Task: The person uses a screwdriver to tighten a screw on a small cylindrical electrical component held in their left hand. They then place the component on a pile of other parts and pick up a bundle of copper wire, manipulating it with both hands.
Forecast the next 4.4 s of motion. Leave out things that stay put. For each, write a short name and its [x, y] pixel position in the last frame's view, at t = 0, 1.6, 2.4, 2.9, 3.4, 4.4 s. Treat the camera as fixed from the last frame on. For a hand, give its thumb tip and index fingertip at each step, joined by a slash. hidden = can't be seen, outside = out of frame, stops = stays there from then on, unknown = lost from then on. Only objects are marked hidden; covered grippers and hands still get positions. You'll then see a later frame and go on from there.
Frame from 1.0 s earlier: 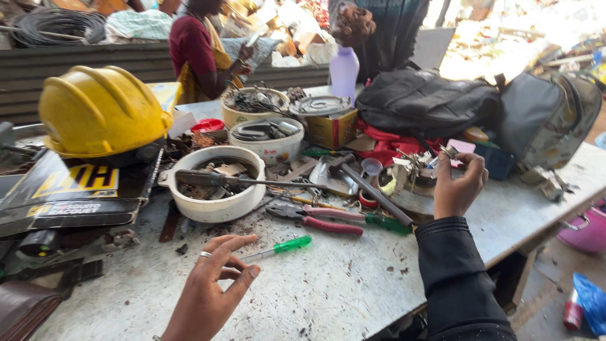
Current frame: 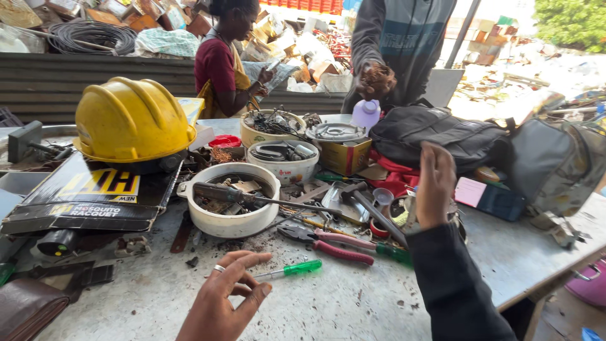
bundle of copper wire: [376, 81] [376, 81] [376, 81] [194, 334] [206, 332] [230, 315]
thin wire loop: hidden hidden [188, 305] [198, 302] [225, 286] [229, 272]
left hand: [268, 288]/[269, 253] [284, 262]/[284, 239] [194, 255]/[193, 244] [197, 310]/[199, 280] [216, 288]/[216, 280] [224, 274]/[221, 270]
right hand: [428, 152]/[425, 147] [408, 124]/[387, 130] [235, 287]/[215, 270] [243, 319]/[231, 312] [241, 303]/[233, 291] [236, 305]/[236, 266]

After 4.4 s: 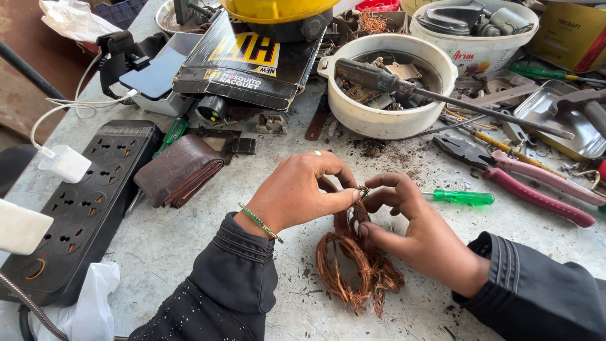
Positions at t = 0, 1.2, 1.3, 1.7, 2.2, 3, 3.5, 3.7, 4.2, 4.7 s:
bundle of copper wire: [358, 258] [361, 249] [361, 250] [358, 251] [351, 250] [352, 250] [349, 238] [348, 233] [329, 218] [355, 240]
thin wire loop: [360, 191] [332, 135] [339, 141] [365, 164] [315, 155] hidden hidden hidden hidden hidden
left hand: [354, 194]/[351, 187] [307, 124]/[314, 122] [317, 134]/[321, 129] [353, 171]/[353, 160] [311, 135]/[316, 124] [365, 222]/[369, 210] [374, 234]/[368, 216] [372, 212]/[367, 188] [331, 152]/[333, 151] [363, 207]/[362, 183]
right hand: [362, 231]/[369, 184] [386, 225]/[367, 187] [377, 222]/[368, 186] [377, 217]/[371, 178] [382, 221]/[365, 176] [394, 243]/[380, 226] [388, 237]/[383, 209] [384, 246]/[386, 206] [380, 273]/[379, 250] [391, 224]/[385, 196]

